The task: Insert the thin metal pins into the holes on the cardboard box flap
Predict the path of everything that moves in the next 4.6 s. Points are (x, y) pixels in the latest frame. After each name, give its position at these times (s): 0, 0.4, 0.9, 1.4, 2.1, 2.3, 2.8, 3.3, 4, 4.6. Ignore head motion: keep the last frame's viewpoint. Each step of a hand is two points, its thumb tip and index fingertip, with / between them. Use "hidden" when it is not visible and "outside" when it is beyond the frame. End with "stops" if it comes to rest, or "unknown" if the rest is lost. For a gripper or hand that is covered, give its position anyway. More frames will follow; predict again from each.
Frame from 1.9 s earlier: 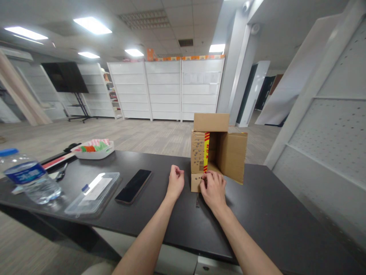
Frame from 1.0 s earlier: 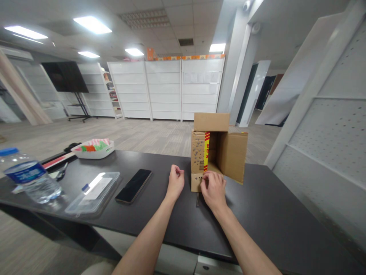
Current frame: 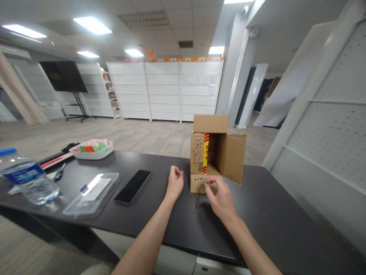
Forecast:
thin dark metal pin: (204, 182) (204, 195) (201, 201) (199, 204) stops
right hand: (208, 185)/(207, 184) (208, 197)/(207, 198) (205, 203)/(205, 207) (205, 209)/(203, 213) (204, 211)/(202, 214) (204, 211)/(201, 213) (203, 209)/(199, 211) (202, 208)/(197, 208) (201, 208)/(193, 203) (200, 207)/(194, 202)

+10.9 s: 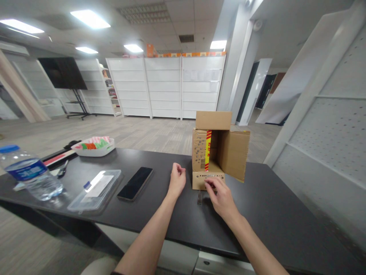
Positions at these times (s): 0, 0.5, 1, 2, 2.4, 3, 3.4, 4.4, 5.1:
thin dark metal pin: (205, 182) (204, 197) (202, 200) stops
right hand: (208, 184)/(204, 183) (208, 200)/(205, 202) (206, 205)/(203, 207) (206, 206)/(200, 208) (206, 207)/(200, 208) (206, 206)/(202, 207) (206, 205)/(202, 206) (206, 199)/(203, 200) (210, 179)/(207, 176)

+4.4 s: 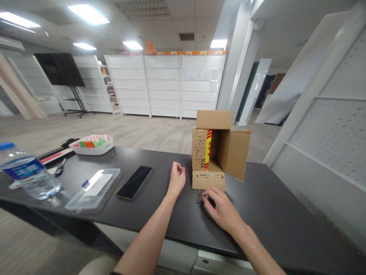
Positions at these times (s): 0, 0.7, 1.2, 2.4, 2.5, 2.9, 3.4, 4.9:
thin dark metal pin: (207, 176) (207, 175) (206, 175) (207, 175) (207, 175) (207, 174) (209, 186) (203, 198)
right hand: (206, 198)/(202, 199) (209, 179)/(207, 176) (209, 178)/(207, 176) (209, 176)/(208, 174) (210, 176)/(209, 174) (209, 176)/(209, 174) (211, 187)/(213, 189) (207, 205)/(205, 208)

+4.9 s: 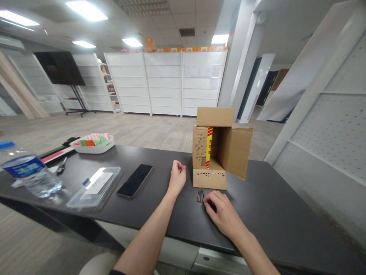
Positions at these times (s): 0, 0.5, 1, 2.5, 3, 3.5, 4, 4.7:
right hand: (208, 203)/(206, 206) (208, 203)/(206, 206) (208, 203)/(205, 206) (207, 202)/(206, 204) (208, 201)/(207, 204) (209, 199)/(208, 202) (211, 195)/(210, 197) (211, 176)/(210, 173)

